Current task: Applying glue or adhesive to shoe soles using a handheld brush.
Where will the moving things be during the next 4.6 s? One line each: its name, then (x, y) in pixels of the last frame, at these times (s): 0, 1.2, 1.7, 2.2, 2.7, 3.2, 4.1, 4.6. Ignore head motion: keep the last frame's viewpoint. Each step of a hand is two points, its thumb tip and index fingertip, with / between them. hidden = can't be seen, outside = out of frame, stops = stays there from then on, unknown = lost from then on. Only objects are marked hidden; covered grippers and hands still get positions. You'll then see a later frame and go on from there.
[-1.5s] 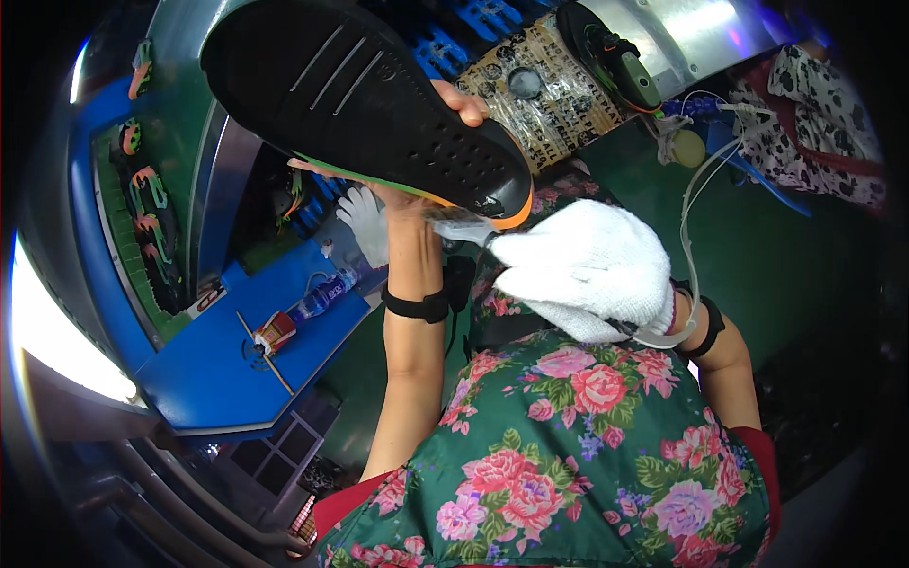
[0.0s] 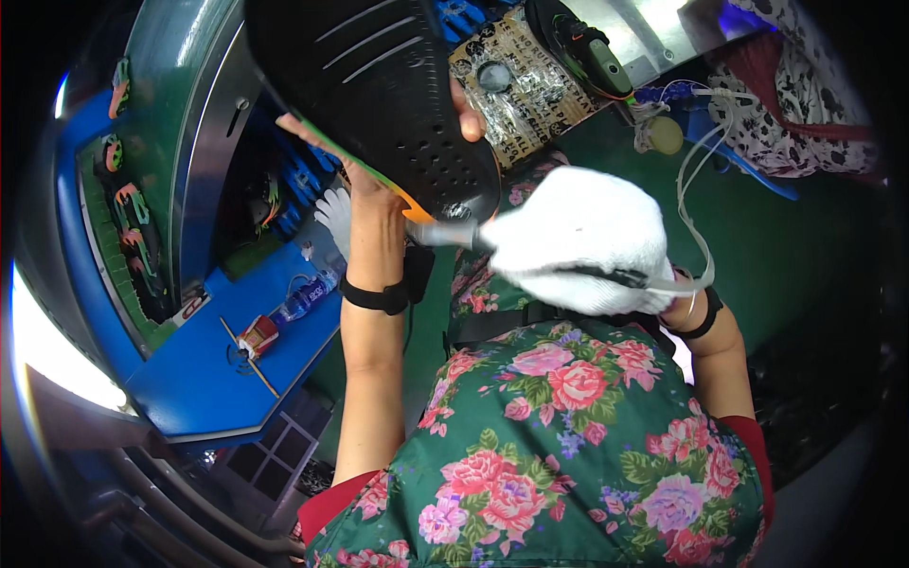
glue brush with feed tube: (483, 237) (501, 228) (532, 155) (492, 98) (461, 83) (432, 158) (466, 247) (482, 191)
black sole with orange-green trim: (381, 92) (464, 110) (474, 134) (464, 128) (457, 118) (401, 88) (361, 100) (383, 103)
left hand: (283, 131)/(440, 80) (382, 63)/(492, 78) (436, 145)/(483, 138) (388, 141)/(493, 85) (419, 141)/(503, 107) (372, 121)/(492, 67) (314, 126)/(412, 29) (326, 128)/(444, 59)
right hand: (523, 277)/(504, 260) (535, 234)/(520, 220) (548, 185)/(532, 162) (545, 167)/(518, 125) (515, 167)/(474, 125) (488, 201)/(463, 182) (505, 273)/(494, 265) (516, 233)/(497, 217)

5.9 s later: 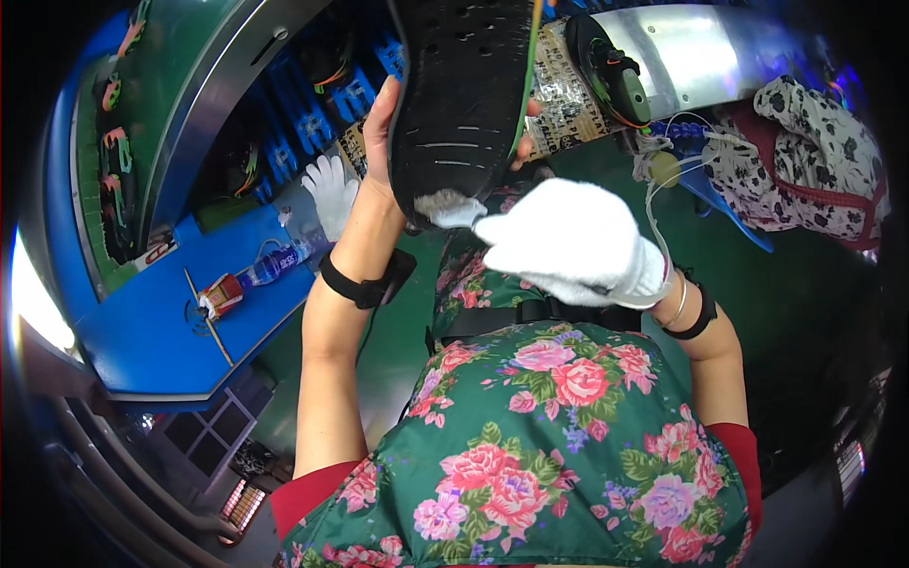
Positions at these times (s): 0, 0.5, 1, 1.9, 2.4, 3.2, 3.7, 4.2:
glue brush with feed tube: (486, 224) (480, 223) (529, 90) (539, 161) (580, 171) (519, 146) (536, 45) (491, 84)
black sole with orange-green trim: (462, 99) (482, 103) (482, 120) (158, 39) stops
black sole with orange-green trim: hidden hidden hidden hidden hidden (467, 121) (498, 147) (476, 142)
left hand: (369, 74)/(510, 66) (395, 82)/(479, 87) (430, 115)/(509, 120) (182, 33)/outside unknown
right hand: (517, 266)/(491, 255) (518, 256)/(503, 241) (554, 121)/(544, 99) (559, 167)/(549, 141) (599, 178)/(594, 155) (552, 186)/(562, 154) (555, 154)/(548, 106) (523, 180)/(501, 129)

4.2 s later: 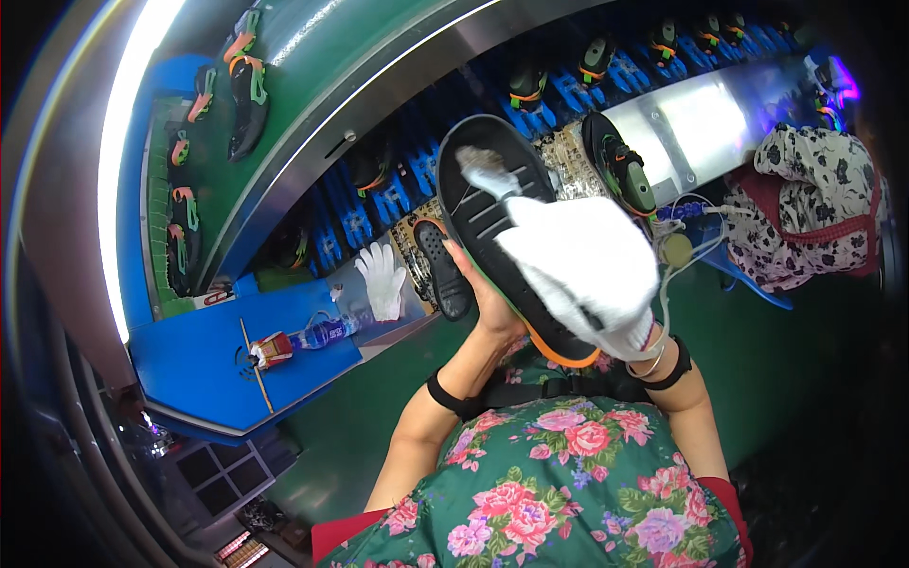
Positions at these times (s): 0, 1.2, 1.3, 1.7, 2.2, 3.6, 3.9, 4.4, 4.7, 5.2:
glue brush with feed tube: (514, 202) (526, 191) (521, 199) (515, 243) (532, 251) (532, 292) (538, 291) (549, 286) (546, 288) (553, 282)
black sole with orange-green trim: (508, 241) (493, 229) (497, 227) (492, 214) (482, 230) (450, 201) (440, 198) (439, 187) (451, 177) (462, 166)
left hand: (438, 250)/(507, 203) (434, 230)/(490, 190) (437, 235)/(487, 196) (442, 233)/(509, 206) (412, 235)/(509, 210) (369, 225)/(478, 176) (357, 224)/(475, 178) (380, 208)/(484, 181) (386, 209)/(495, 176) (376, 202)/(503, 164)
right hand: (539, 271)/(520, 236) (537, 257)/(530, 229) (525, 261)/(513, 232) (537, 283)/(524, 259) (547, 299)/(539, 277) (553, 316)/(550, 302) (556, 315)/(554, 299) (564, 316)/(564, 298) (562, 320)/(560, 302) (572, 319)/(570, 301)

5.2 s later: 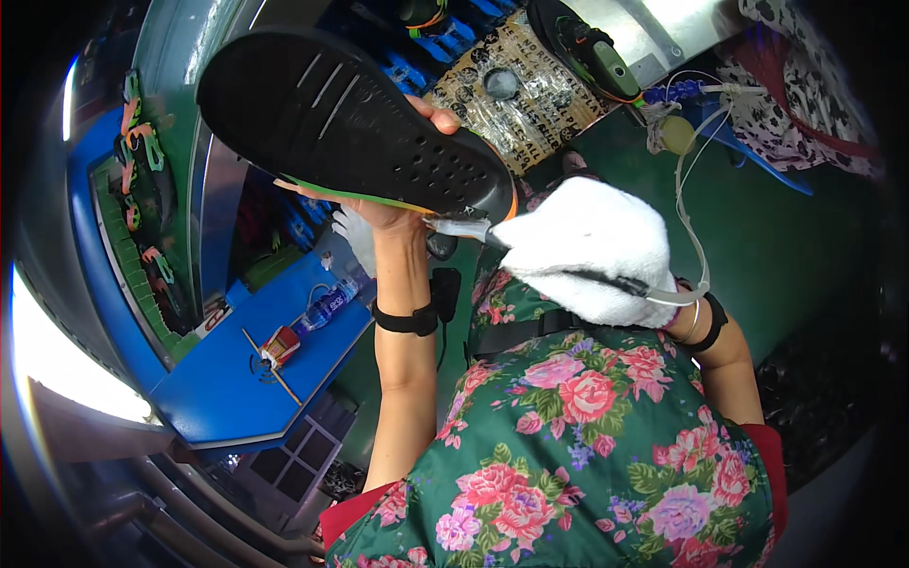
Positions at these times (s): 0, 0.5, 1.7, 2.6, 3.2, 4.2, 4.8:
glue brush with feed tube: (497, 237) (520, 224) (483, 251) (478, 250) (497, 220) (498, 229) (513, 91)
black sole with orange-green trim: (352, 131) (353, 140) (323, 93) (310, 104) (371, 117) (503, 123) (462, 93)
left hand: (281, 205)/(405, 106) (280, 211)/(418, 116) (215, 196)/(409, 86) (203, 204)/(381, 74) (271, 150)/(405, 76) (417, 70)/(516, 102) (459, 83)/(533, 79)
right hand: (533, 274)/(519, 261) (550, 251)/(547, 239) (547, 310)/(512, 299) (527, 299)/(500, 294) (528, 244)/(523, 230) (532, 256)/(508, 248) (517, 119)/(508, 103)

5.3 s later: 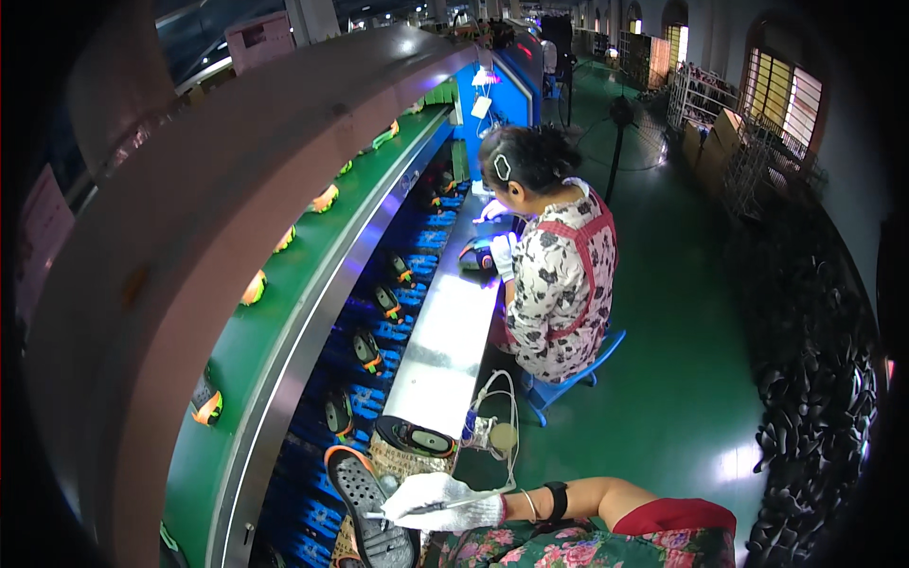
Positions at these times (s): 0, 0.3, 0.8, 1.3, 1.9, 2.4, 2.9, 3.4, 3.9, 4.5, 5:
glue brush with feed tube: (405, 511) (392, 520) (351, 535) (345, 536) (349, 548) (355, 530) (388, 566) (387, 539) (407, 565) (412, 558) (413, 548)
black sole with orange-green trim: (369, 511) (374, 523) (399, 533) (374, 539) (323, 525) (315, 533) (315, 544) (319, 527) (327, 517) (376, 500) (369, 508)
left hand: (352, 535)/(380, 498) (355, 534)/(392, 495) (384, 552)/(406, 520) (361, 555)/(384, 520) (319, 544)/(337, 498) (305, 551)/(319, 497) (301, 553)/(317, 502) (303, 549)/(329, 498) (301, 540)/(347, 495) (327, 521)/(362, 497) (338, 525)/(374, 499)
right hand: (405, 525)/(395, 517) (415, 527)/(403, 520) (400, 549)/(362, 549) (385, 543)/(350, 536) (382, 548)/(360, 545) (390, 544)/(371, 539) (410, 564)/(398, 560) (411, 547)/(399, 543) (441, 567)/outside (446, 564)/(429, 564) (434, 546)/(424, 545)

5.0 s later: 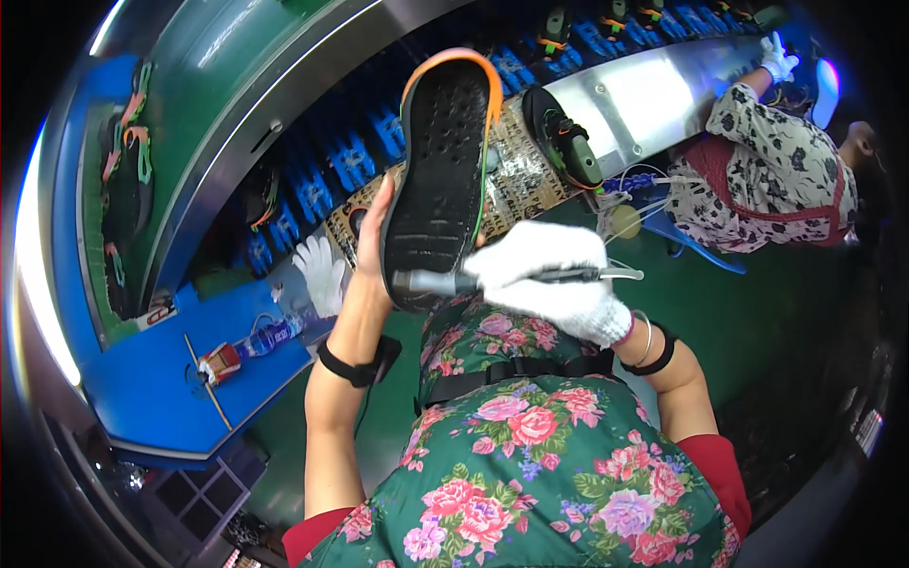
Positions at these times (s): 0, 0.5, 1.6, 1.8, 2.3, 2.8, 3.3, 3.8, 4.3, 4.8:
glue brush with feed tube: (469, 283) (463, 263) (513, 224) (510, 223) (502, 220) (499, 220) (516, 212) (525, 211) (557, 205) (568, 192)
black sole with orange-green trim: (440, 177) (420, 198) (257, 173) (208, 132) (223, 45) (253, 4) outside outside stops
left hand: (383, 177)/(458, 171) (378, 200)/(438, 183) (202, 237)/(280, 141) (151, 205)/(227, 101) (195, 117)/(221, 99) (271, 20)/(199, 34) outside/(225, 6) outside outside unknown
right hand: (494, 299)/(488, 291) (478, 287)/(468, 271) (527, 223)/(514, 208) (525, 221)/(511, 208) (516, 217)/(502, 207) (511, 221)/(500, 208) (529, 215)/(519, 202) (542, 216)/(532, 203) (570, 208)/(565, 197) (580, 201)/(573, 187)

